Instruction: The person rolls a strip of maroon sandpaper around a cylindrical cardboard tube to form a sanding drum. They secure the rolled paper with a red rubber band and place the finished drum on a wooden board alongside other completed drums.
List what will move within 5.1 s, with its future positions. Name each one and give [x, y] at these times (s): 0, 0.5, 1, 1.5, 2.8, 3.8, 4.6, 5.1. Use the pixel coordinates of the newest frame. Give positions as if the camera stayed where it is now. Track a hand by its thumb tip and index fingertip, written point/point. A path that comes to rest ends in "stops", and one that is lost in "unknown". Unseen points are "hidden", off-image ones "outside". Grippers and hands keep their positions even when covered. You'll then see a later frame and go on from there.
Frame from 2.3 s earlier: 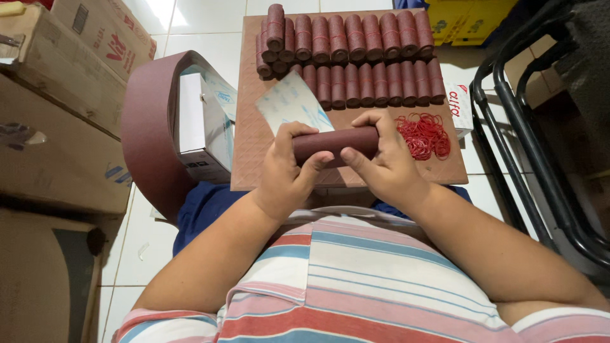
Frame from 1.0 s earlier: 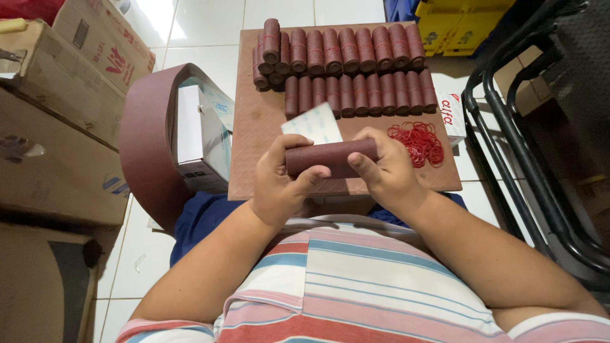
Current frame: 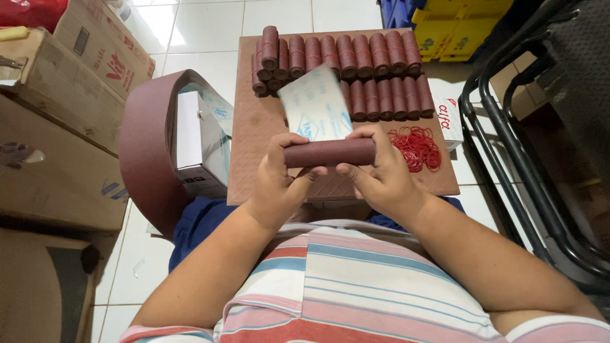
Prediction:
maroon sandpaper roll: [330, 153] [330, 153] [335, 157] [327, 158] [331, 159] [334, 157] [342, 152] [336, 154]
left hand: [324, 168]/[301, 142] [332, 165]/[306, 140] [332, 177]/[306, 143] [327, 171]/[303, 146] [331, 174]/[312, 143] [327, 174]/[317, 145] [340, 169]/[316, 133] [329, 161]/[308, 132]
right hand: [337, 168]/[352, 135] [340, 163]/[349, 146] [347, 158]/[356, 138] [336, 169]/[348, 137] [335, 162]/[349, 148] [334, 175]/[352, 134] [340, 159]/[360, 136] [350, 159]/[354, 135]

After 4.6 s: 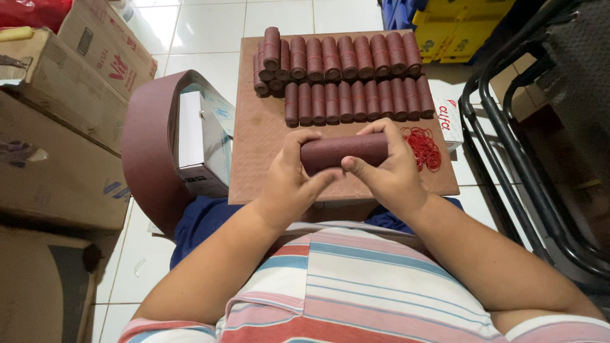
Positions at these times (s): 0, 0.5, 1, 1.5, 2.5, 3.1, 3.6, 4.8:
left hand: [342, 168]/[318, 133] [331, 161]/[311, 132] [338, 173]/[319, 138] [330, 165]/[311, 130] [338, 164]/[318, 138] [340, 172]/[329, 144] [347, 179]/[342, 150] [349, 171]/[339, 140]
right hand: [342, 159]/[362, 137] [352, 159]/[356, 135] [336, 173]/[354, 139] [343, 161]/[361, 126] [346, 158]/[364, 128] [344, 166]/[368, 146] [339, 171]/[365, 160] [329, 187]/[338, 118]

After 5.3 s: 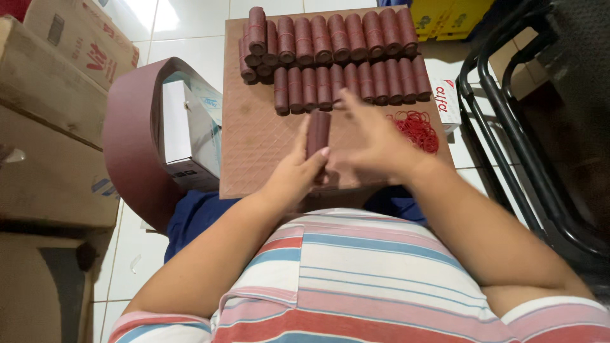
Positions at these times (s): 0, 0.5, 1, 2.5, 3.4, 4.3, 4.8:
maroon sandpaper roll: [317, 143] [310, 141] [318, 150] [338, 157] [321, 147] [324, 149] [325, 158]
red rubber band: hidden [373, 145] [374, 141] [346, 141] [316, 155] [313, 157] [318, 161]
left hand: [325, 151]/[312, 116] [315, 147]/[303, 113] [320, 156]/[314, 120] [332, 182]/[326, 129] [311, 158]/[320, 134] [322, 167]/[322, 133] [328, 174]/[326, 142]
right hand: [331, 169]/[343, 91] [377, 142]/[380, 138] [374, 131]/[378, 128] [329, 154]/[329, 128] [342, 152]/[339, 154] [369, 120]/[386, 81] [336, 199]/[333, 115]

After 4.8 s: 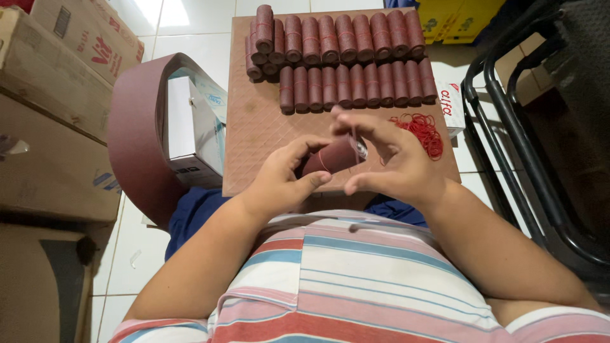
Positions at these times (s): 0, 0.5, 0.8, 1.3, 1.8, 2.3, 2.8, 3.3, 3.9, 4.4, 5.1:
maroon sandpaper roll: [331, 158] [332, 166] [333, 168] [316, 140] [264, 91] [272, 90] stops
red rubber band: [323, 161] [331, 166] [332, 168] [312, 141] [264, 92] [267, 92] stops
left hand: [333, 174]/[331, 142] [331, 182]/[324, 154] [332, 185]/[323, 157] [318, 158]/[315, 124] [268, 103]/[253, 84] [277, 101]/[271, 95] [285, 114]/[272, 90] [273, 116]/[261, 87] [278, 114]/[276, 111] [185, 140]/[183, 135] [131, 174]/[113, 169]
right hand: [341, 200]/[340, 115] [341, 180]/[335, 155] [334, 182]/[333, 159] [341, 151]/[346, 116] [360, 126]/[363, 105] [355, 125]/[358, 106] [362, 114]/[364, 100] [360, 119]/[362, 105] [364, 122]/[361, 122] [253, 146]/[250, 141] [177, 169]/[171, 165]

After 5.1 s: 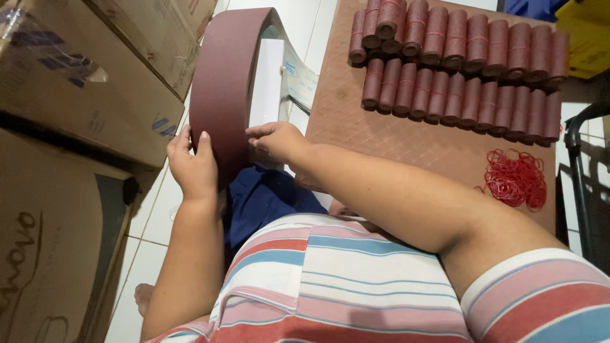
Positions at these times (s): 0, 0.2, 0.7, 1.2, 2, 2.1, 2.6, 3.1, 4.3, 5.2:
long maroon sandpaper strip: [221, 91] [223, 90] [222, 91] [220, 94] [222, 93] [223, 95] [219, 97] [219, 99] [217, 100] [213, 103]
left hand: [204, 136]/[187, 125] [203, 135]/[189, 125] [200, 133]/[191, 128] [189, 148]/[183, 142] [208, 181]/[204, 181] [206, 184]/[203, 184] [200, 187]/[198, 189] [206, 187]/[210, 183] [197, 176]/[190, 173] [180, 157]/[178, 151]
right hand: [254, 144]/[247, 137] [254, 146]/[245, 137] [247, 149]/[246, 137] [250, 147]/[244, 137] [246, 150]/[245, 138] [247, 149]/[246, 137] [241, 145]/[244, 136] [241, 147]/[246, 147] [245, 142]/[247, 138] [221, 156]/[224, 141]

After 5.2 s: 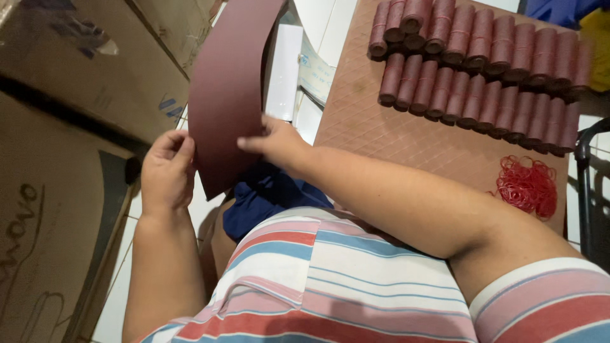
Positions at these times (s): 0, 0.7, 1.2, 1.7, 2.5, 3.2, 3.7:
long maroon sandpaper strip: [227, 86] [235, 104] [241, 114] [243, 114] [248, 109] [257, 70] outside
long maroon sandpaper strip: hidden hidden [204, 127] [205, 127] [208, 121] [216, 142] [275, 109]
left hand: [191, 139]/[189, 133] [197, 216]/[204, 211] [202, 209]/[222, 196] [209, 230]/[228, 199] [224, 226]/[233, 196] [174, 215]/[175, 218] [176, 206]/[181, 207]
right hand: [234, 141]/[237, 126] [251, 104]/[264, 91] [228, 273]/[219, 181] [230, 246]/[225, 180] [231, 248]/[229, 175] [320, 140]/[294, 123] outside

